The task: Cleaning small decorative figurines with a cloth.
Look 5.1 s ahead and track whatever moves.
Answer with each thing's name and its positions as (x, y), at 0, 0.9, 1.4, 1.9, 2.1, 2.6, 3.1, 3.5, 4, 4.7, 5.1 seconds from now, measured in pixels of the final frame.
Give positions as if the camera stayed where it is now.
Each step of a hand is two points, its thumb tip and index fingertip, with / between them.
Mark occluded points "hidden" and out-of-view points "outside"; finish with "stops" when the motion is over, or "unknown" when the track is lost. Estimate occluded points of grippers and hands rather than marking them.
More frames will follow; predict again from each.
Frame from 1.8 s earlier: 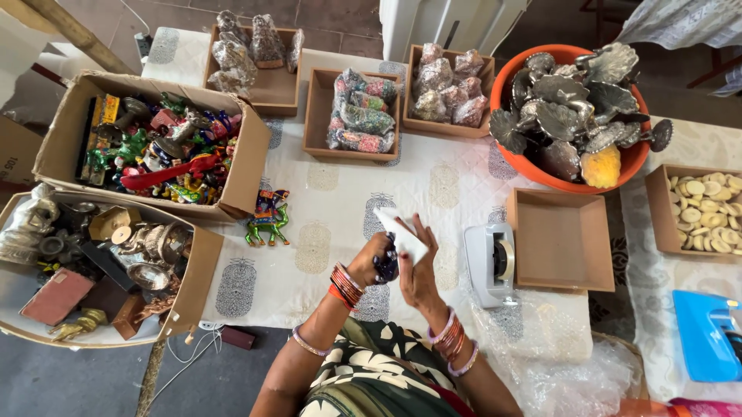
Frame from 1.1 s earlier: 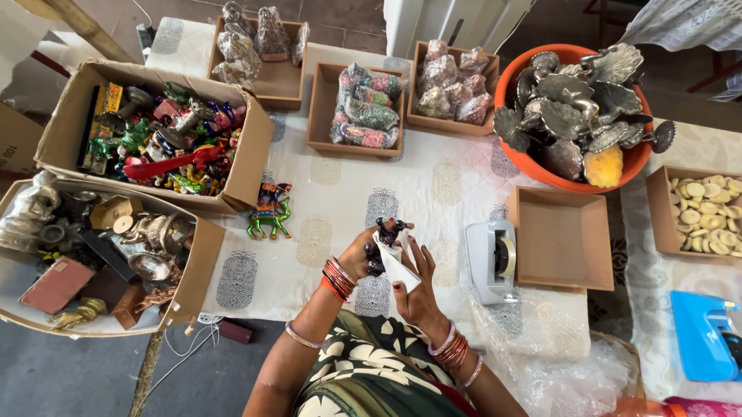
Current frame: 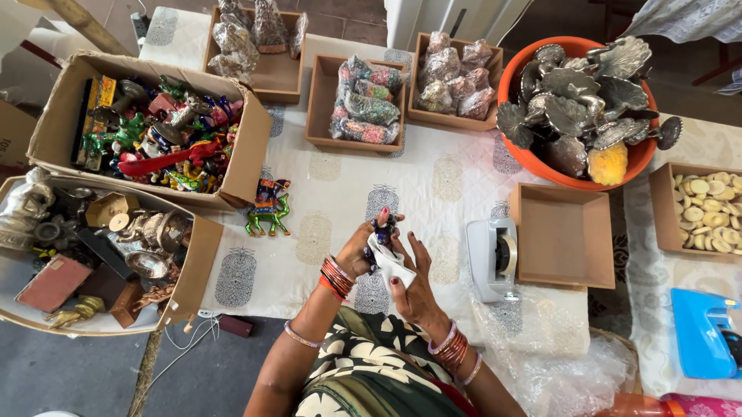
dark blue painted horse figurine: (380, 241) (391, 253) (388, 241) (392, 240) (383, 242) (381, 240) (383, 240) (401, 255) (405, 251) (397, 254) (396, 248)
white cleaning cloth: (392, 263) (388, 284) (389, 269) (374, 268) (386, 278) (382, 277) (401, 248) (425, 223) (420, 225) (410, 241) (401, 263)
left hand: (384, 211)/(401, 221) (405, 233)/(424, 249) (389, 223)/(411, 223) (387, 231)/(413, 232) (386, 217)/(410, 221) (363, 201)/(410, 212) (371, 211)/(398, 205) (394, 236)/(412, 225) (398, 242)/(411, 221) (395, 241)/(399, 221) (393, 247)/(391, 222)
right hand: (391, 278)/(387, 244) (392, 290)/(400, 246) (385, 285)/(379, 253) (374, 291)/(363, 266) (387, 293)/(378, 277) (378, 294)/(375, 266) (398, 257)/(409, 225) (429, 221)/(436, 203) (414, 232)/(405, 232) (412, 254)/(409, 236) (407, 246)/(396, 247)

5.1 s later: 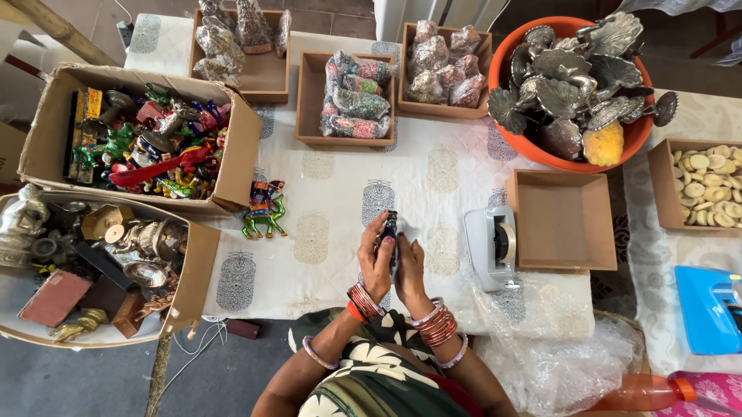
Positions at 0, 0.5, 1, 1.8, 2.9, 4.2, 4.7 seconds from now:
dark blue painted horse figurine: (391, 240) (388, 238) (369, 225) (396, 248) (381, 247) (398, 245) (390, 238)
white cleaning cloth: (398, 255) (399, 249) (385, 254) (418, 209) (398, 224) (421, 222) (403, 244)
left hand: (388, 239)/(384, 214) (379, 229)/(383, 210) (350, 211)/(362, 195) (380, 225)/(400, 220) (369, 222)/(386, 224) (377, 218)/(402, 218) (388, 226)/(391, 217)
right hand: (402, 237)/(392, 239) (410, 242)/(391, 233) (390, 258)/(387, 230) (419, 225)/(420, 201) (396, 239)/(402, 209) (426, 215)/(397, 227) (408, 246)/(403, 223)

